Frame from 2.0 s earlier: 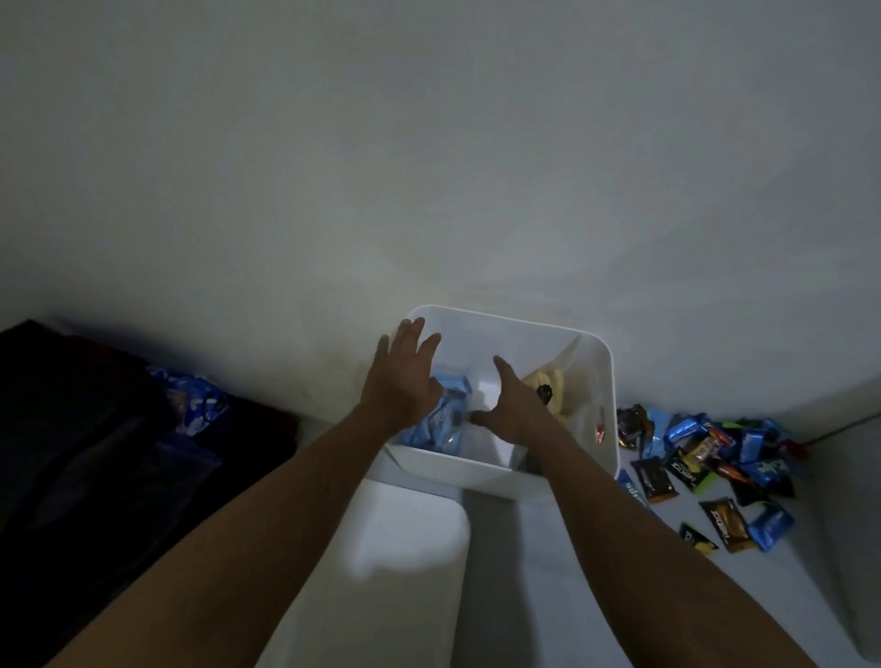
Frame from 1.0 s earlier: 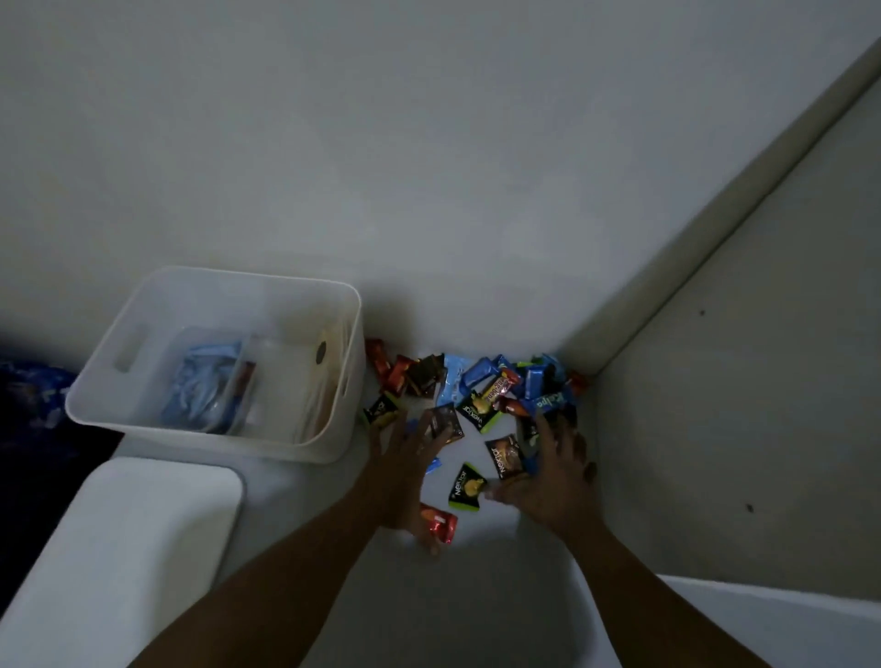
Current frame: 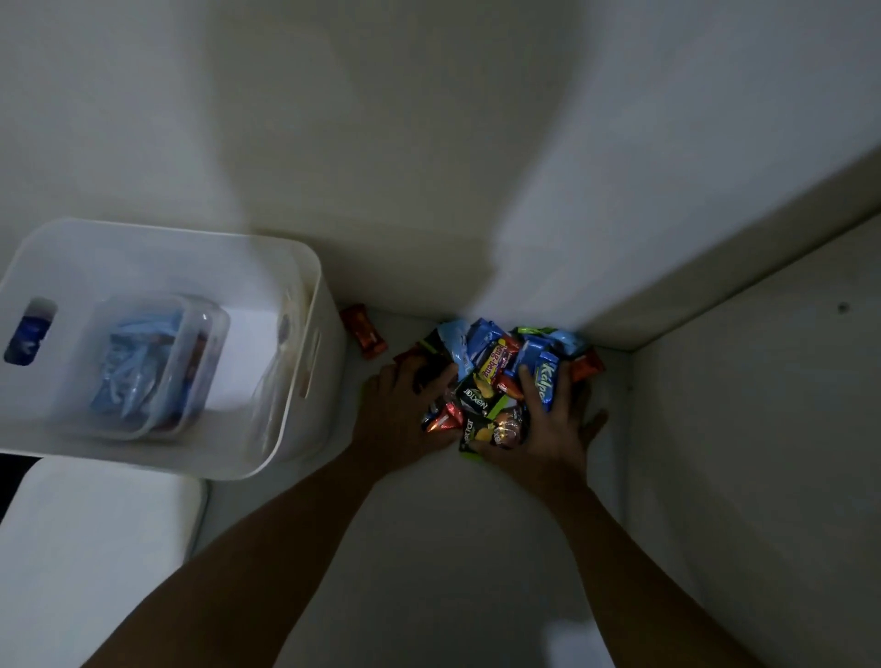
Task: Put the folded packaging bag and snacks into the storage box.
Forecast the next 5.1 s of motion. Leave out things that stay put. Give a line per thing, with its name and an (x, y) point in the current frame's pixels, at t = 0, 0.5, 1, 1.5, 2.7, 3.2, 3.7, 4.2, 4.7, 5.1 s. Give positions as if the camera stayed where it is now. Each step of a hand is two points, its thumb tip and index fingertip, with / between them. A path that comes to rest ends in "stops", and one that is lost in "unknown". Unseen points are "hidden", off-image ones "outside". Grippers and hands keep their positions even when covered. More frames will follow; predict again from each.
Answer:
handful of red and brown snack packets: (432, 393) (440, 390) (445, 411) (385, 389) (193, 414) (217, 416) stops
handful of black, green and blue snack packets: (520, 395) (518, 381) (528, 391) (524, 328) (250, 316) (247, 332) (244, 346) stops
handful of blue snack packets: (465, 344) (465, 344) (465, 344) (465, 344) (465, 344) (465, 344) (465, 344) (447, 341) (450, 345) (457, 350)
left hand: (459, 429)/(449, 364) (457, 407)/(459, 373) (463, 429)/(458, 383) (410, 375)/(384, 324) (190, 351)/(206, 359) (225, 307)/(210, 285) (442, 368)/(400, 308) (450, 362)/(414, 310) (449, 373)/(467, 328) (463, 375)/(467, 341)
right hand: (474, 443)/(524, 365) (492, 408)/(506, 377) (499, 422)/(515, 384) (492, 371)/(507, 322) (172, 265)/(184, 293) (287, 247)/(318, 269) (504, 390)/(539, 388) (466, 390)/(528, 331) (468, 381)/(502, 339) (471, 380)/(492, 352)

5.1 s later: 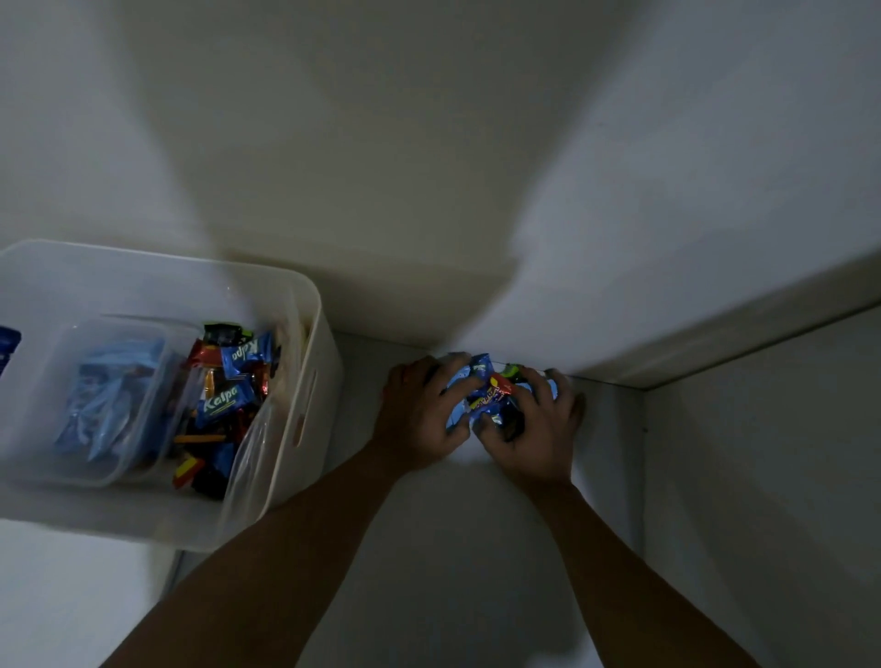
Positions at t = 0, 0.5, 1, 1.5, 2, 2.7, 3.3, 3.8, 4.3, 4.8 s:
handful of blue snack packets: (463, 384) (463, 393) (461, 404) (445, 414) (432, 404) (437, 407) (436, 413) (429, 418) (417, 426) (439, 416)
handful of mixed-color snack packets: (505, 399) (505, 404) (504, 410) (501, 428) (505, 422) (497, 448) (478, 469) (464, 466) (470, 451) (523, 425)
left hand: (470, 415)/(475, 377) (472, 420)/(487, 371) (481, 428)/(475, 388) (445, 426)/(440, 406) (436, 419)/(429, 401) (437, 424)/(429, 404) (436, 433)/(432, 416) (432, 439)/(423, 413) (420, 450)/(410, 421) (442, 455)/(427, 430)
right hand: (479, 420)/(501, 389) (484, 421)/(496, 388) (479, 418)/(492, 392) (478, 431)/(492, 407) (484, 414)/(500, 406) (466, 503)/(481, 435) (448, 549)/(468, 448) (411, 527)/(460, 447) (463, 471)/(465, 448) (496, 450)/(510, 424)

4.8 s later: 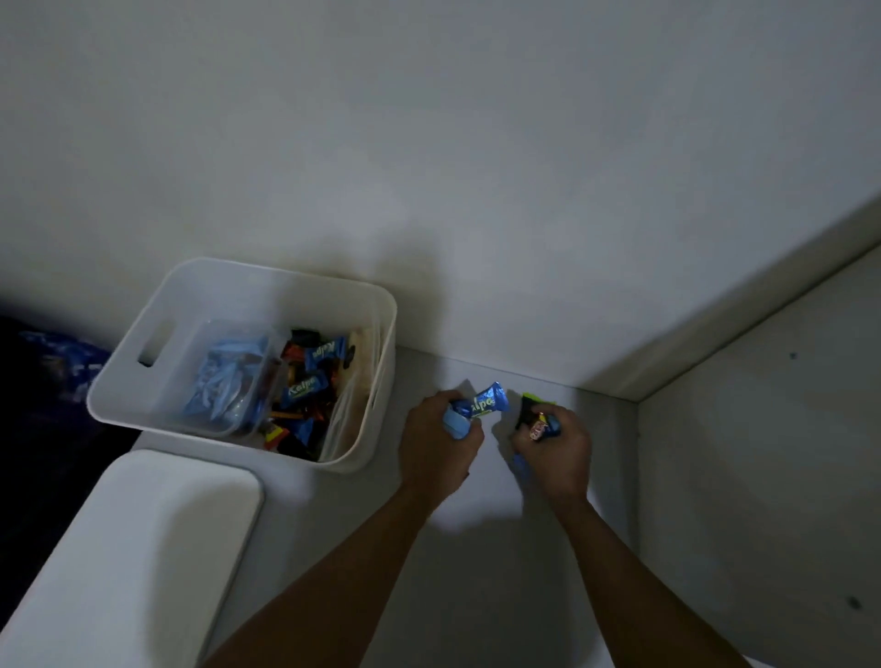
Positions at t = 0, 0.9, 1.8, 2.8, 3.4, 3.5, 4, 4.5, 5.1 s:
white plastic box lid: (135, 565) (135, 565) (135, 565) (138, 606) (128, 619) (121, 622) (87, 654) (157, 568) (238, 378)
handful of blue snack packets: (469, 409) (281, 331) (300, 389) (300, 389) (300, 389) (300, 389) (300, 389) hidden hidden
handful of mixed-color snack packets: (537, 421) (332, 307) (315, 366) (315, 366) (315, 366) (315, 366) (315, 366) (315, 366) hidden
left hand: (476, 424)/(466, 406) (270, 335)/(252, 339) (244, 391)/(231, 379) (68, 642)/(60, 558) (52, 625)/(38, 564) (46, 633)/(34, 571) outside outside/(25, 477) (125, 445)/(73, 360)
right hand: (516, 432)/(527, 411) (301, 317)/(306, 305) (282, 357)/(291, 330) outside/(219, 640) outside outside/(157, 664) outside/(126, 664) (184, 633)/(297, 539) (268, 494)/(358, 400)

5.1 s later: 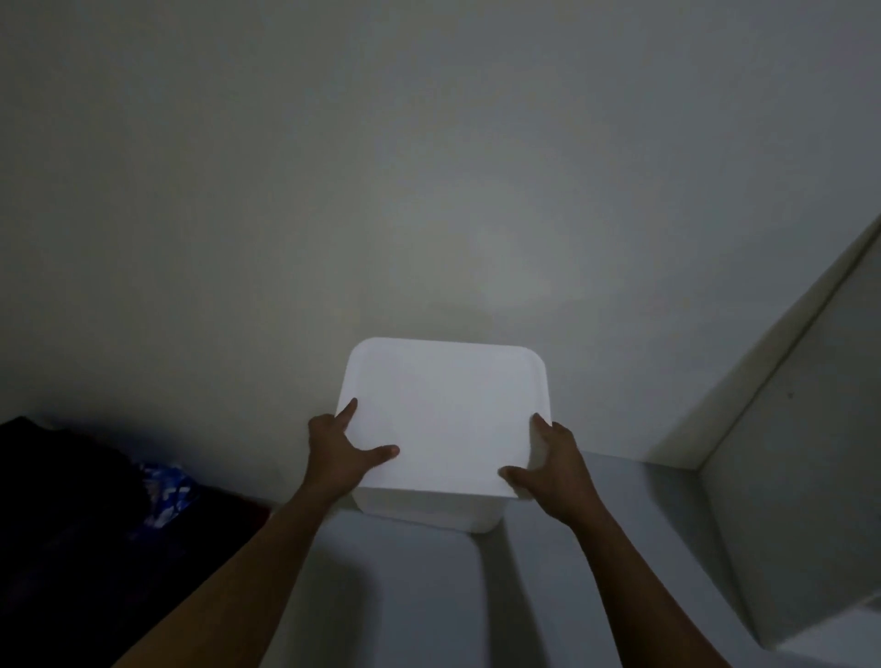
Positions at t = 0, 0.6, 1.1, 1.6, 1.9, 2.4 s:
white plastic box lid: (445, 416) (435, 405) (440, 407) (437, 408) (438, 404) (431, 404)
left hand: (398, 449)/(351, 403) (392, 446)/(354, 404) (394, 440)/(360, 403) (404, 401)/(371, 364) (405, 385)/(380, 348) (396, 383)/(380, 371)
right hand: (499, 470)/(538, 415) (475, 454)/(512, 417) (484, 442)/(518, 417) (488, 400)/(525, 381) (487, 386)/(527, 370) (480, 395)/(503, 382)

